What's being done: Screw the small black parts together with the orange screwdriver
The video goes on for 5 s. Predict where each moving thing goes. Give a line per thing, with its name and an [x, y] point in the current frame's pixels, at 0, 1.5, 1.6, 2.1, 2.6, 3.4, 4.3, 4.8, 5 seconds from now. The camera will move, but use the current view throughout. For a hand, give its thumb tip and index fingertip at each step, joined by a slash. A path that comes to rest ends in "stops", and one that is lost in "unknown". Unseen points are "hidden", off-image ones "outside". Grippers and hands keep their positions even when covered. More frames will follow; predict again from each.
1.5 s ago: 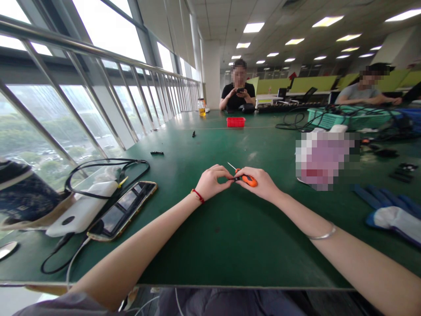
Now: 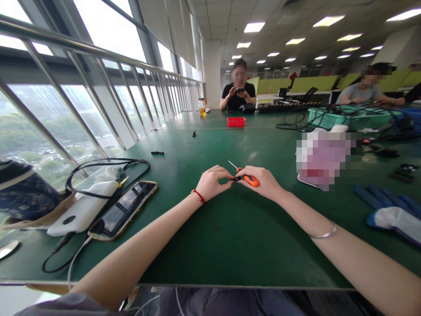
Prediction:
orange and black screwdriver: [245, 176] [244, 174] [244, 174] [244, 180] [244, 178] [254, 172] stops
small black plastic part assembly: [236, 179] [232, 179] [232, 179] [233, 180] [233, 180] [176, 160] [166, 169] stops
left hand: [232, 181]/[234, 181] [226, 180]/[229, 179] [227, 181]/[230, 180] [233, 183]/[232, 181] [234, 182]/[234, 181] [180, 162]/[178, 162] [167, 167]/[162, 167] stops
right hand: [239, 182]/[237, 179] [238, 181]/[238, 178] [238, 181]/[237, 176] [238, 183]/[236, 181] [240, 183]/[237, 182] [248, 174]/[247, 176] [247, 177]/[245, 177] stops

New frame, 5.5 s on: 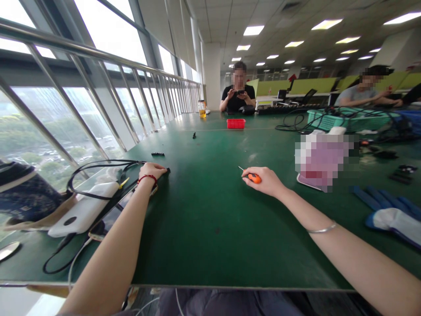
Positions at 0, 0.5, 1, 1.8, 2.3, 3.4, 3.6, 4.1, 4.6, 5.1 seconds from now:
orange and black screwdriver: [251, 176] [251, 175] [257, 164] [256, 171] [255, 167] [257, 170] [255, 168] [255, 175] [255, 172] [253, 168]
small black plastic part assembly: [166, 170] [166, 171] [225, 182] stops
left hand: [167, 171]/[164, 171] [168, 170]/[166, 171] [225, 184]/[226, 182] [229, 187]/[230, 185] stops
right hand: [246, 180]/[243, 179] [244, 178]/[243, 177] [253, 162]/[258, 165] [250, 166]/[256, 173] [255, 165]/[259, 156] [252, 162]/[254, 162] [251, 164]/[255, 156] [248, 164]/[252, 158] [249, 163]/[252, 163] [249, 166]/[253, 153]

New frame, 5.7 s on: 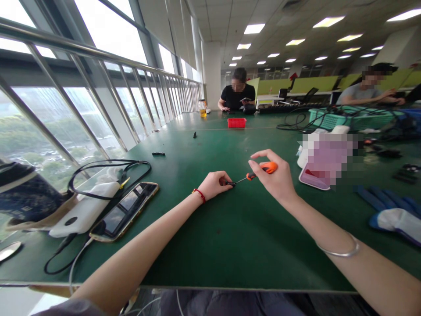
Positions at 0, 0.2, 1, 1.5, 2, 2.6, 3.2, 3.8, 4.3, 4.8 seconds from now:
orange and black screwdriver: [257, 173] [254, 165] [249, 167] [254, 170] [253, 173] [252, 170] [252, 174] [251, 170] [253, 176] [253, 175]

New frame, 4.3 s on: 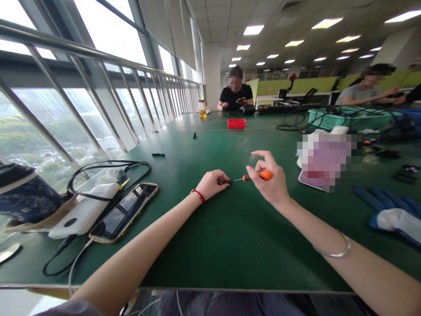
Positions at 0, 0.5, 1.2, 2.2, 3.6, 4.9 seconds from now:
right hand: [247, 169]/[250, 159] [245, 169]/[249, 164] [247, 172]/[251, 155] [250, 166]/[251, 165] [248, 170]/[248, 166] [248, 175]/[247, 183]

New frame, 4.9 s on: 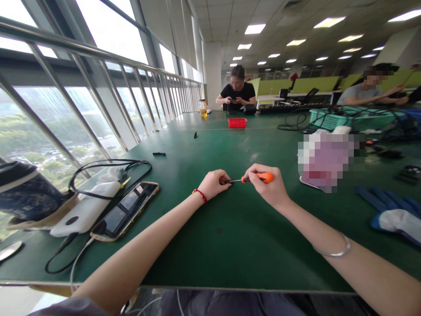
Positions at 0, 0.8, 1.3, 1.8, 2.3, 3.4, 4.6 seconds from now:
right hand: [249, 174]/[248, 183] [246, 175]/[248, 163] [246, 175]/[250, 158] [244, 174]/[248, 166] [244, 174]/[245, 168] [245, 173]/[249, 163] [244, 174]/[249, 159]

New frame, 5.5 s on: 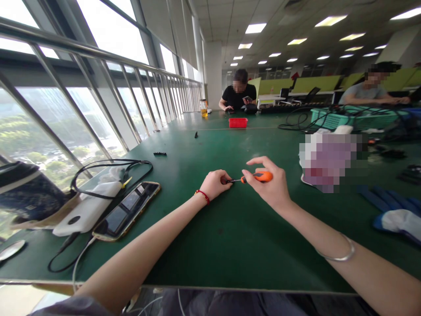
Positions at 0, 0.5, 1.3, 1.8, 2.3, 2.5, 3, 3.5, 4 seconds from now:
orange and black screwdriver: [253, 178] [251, 177] [252, 177] [249, 170] [249, 170] [252, 177] [260, 173] [260, 173] [256, 165]
right hand: [245, 174]/[249, 164] [244, 174]/[246, 166] [245, 172]/[247, 166] [246, 174]/[250, 155] [245, 175]/[251, 155] [245, 174]/[247, 168] [257, 169]/[257, 177] [259, 168]/[258, 176] [254, 168]/[257, 160]

